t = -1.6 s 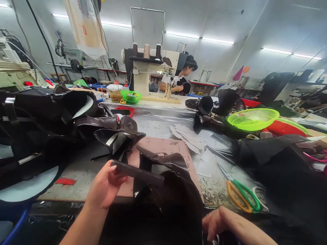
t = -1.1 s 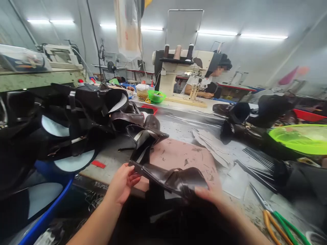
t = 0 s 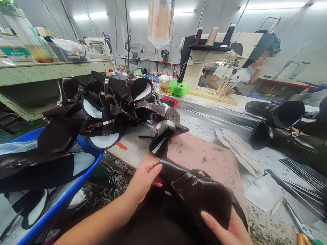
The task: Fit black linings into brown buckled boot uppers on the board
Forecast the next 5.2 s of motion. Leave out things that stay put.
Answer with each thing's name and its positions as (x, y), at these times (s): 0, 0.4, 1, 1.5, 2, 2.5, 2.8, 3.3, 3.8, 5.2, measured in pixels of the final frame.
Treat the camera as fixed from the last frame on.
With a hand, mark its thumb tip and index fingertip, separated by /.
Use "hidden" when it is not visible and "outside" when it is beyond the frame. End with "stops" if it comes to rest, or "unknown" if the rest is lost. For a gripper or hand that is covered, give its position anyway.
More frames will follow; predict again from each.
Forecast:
brown buckled boot upper: (197, 193) (197, 191) (197, 186) (199, 181) (201, 181) (211, 190) (211, 175) (210, 160) (213, 161) (211, 155)
left hand: (165, 166)/(167, 169) (167, 164)/(167, 167) (185, 176)/(182, 174) (203, 193)/(199, 184) (213, 202)/(208, 187) (186, 162)/(182, 163) unknown
right hand: (205, 207)/(205, 186) (207, 210)/(205, 196) (212, 207)/(210, 188) (215, 205)/(213, 187) (222, 212)/(215, 209) (232, 216)/(224, 214) outside (268, 188)/(262, 179) (291, 176)/(263, 166) (218, 222)/(213, 220)

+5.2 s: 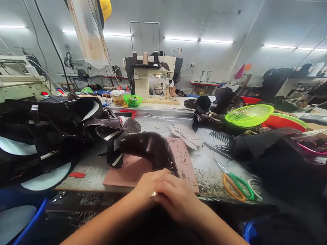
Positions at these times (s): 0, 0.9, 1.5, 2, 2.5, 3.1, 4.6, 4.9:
left hand: (168, 185)/(172, 182) (168, 185)/(170, 184) (166, 183)/(162, 178) (167, 183)/(164, 178) (166, 181)/(164, 180) (175, 176)/(170, 180) (173, 185)/(172, 177) (174, 177)/(171, 178)
right hand: (155, 197)/(154, 198) (175, 166)/(169, 165) (169, 187)/(163, 176) (172, 191)/(166, 172) (181, 185)/(181, 187) (187, 184)/(186, 186) (171, 187)/(173, 178) (172, 183)/(174, 180)

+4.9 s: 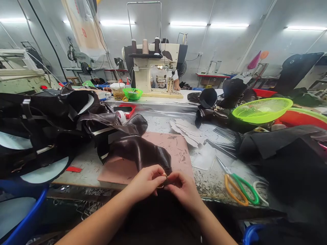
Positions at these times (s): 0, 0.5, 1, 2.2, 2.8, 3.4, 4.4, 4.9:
left hand: (167, 179)/(165, 180) (164, 171)/(163, 177) (164, 187)/(169, 172) (167, 182)/(170, 176) (168, 173)/(164, 177) (162, 166)/(161, 174) (163, 168)/(160, 174) (156, 164)/(155, 159)
right hand: (166, 185)/(167, 182) (164, 186)/(164, 183) (167, 183)/(166, 182) (174, 181)/(172, 178) (167, 182)/(165, 183) (165, 180)/(164, 181) (171, 189)/(165, 187) (170, 189)/(168, 179)

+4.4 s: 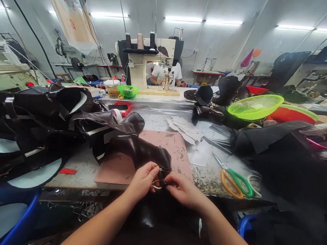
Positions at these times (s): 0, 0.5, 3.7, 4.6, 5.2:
brown buckled boot upper: (146, 154) (145, 148) (175, 140) stops
black fabric lining: hidden hidden outside (262, 189) (232, 182)
left hand: (161, 167)/(158, 173) (154, 163)/(153, 158) unknown
right hand: (169, 187)/(164, 186) (168, 188)/(167, 178) (317, 236)/outside unknown

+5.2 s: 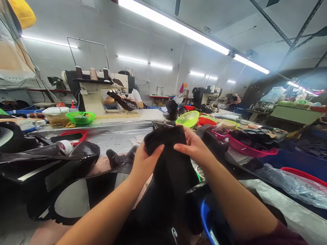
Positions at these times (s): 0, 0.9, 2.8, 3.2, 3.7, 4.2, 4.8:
brown buckled boot upper: (87, 194) (108, 185) (129, 172) (110, 160) (116, 194) (116, 203) (114, 191)
black fabric lining: (169, 174) (192, 165) hidden (87, 187) (109, 189) (127, 191) (120, 185)
left hand: (166, 146)/(160, 134) (102, 176)/(110, 161) unknown
right hand: (173, 146)/(173, 131) (189, 141)/(188, 140) (143, 171)/(139, 166) (145, 175)/(139, 153) (136, 185)/(132, 187) (136, 202)/(141, 199) (131, 210)/(137, 216)

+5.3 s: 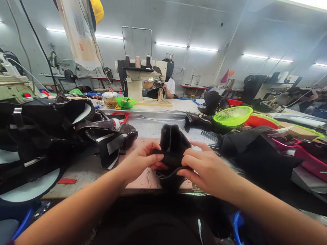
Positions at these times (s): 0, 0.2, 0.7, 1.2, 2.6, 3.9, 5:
brown buckled boot upper: (172, 167) (171, 159) (170, 165) (170, 164) (176, 169) (171, 174) (181, 165)
black fabric lining: (172, 158) (171, 157) (170, 147) (170, 146) (177, 147) (179, 148) (192, 143)
left hand: (167, 157)/(161, 155) (170, 174)/(168, 156) (164, 158)/(165, 151) (166, 154)/(167, 151) (169, 158)/(165, 162) (165, 165)/(174, 169) (185, 152)/(187, 150)
right hand: (179, 170)/(185, 173) (177, 163)/(186, 166) (178, 151)/(182, 154) (178, 150)/(183, 155) (181, 157)/(191, 162) (187, 160)/(197, 162) (199, 146)/(206, 151)

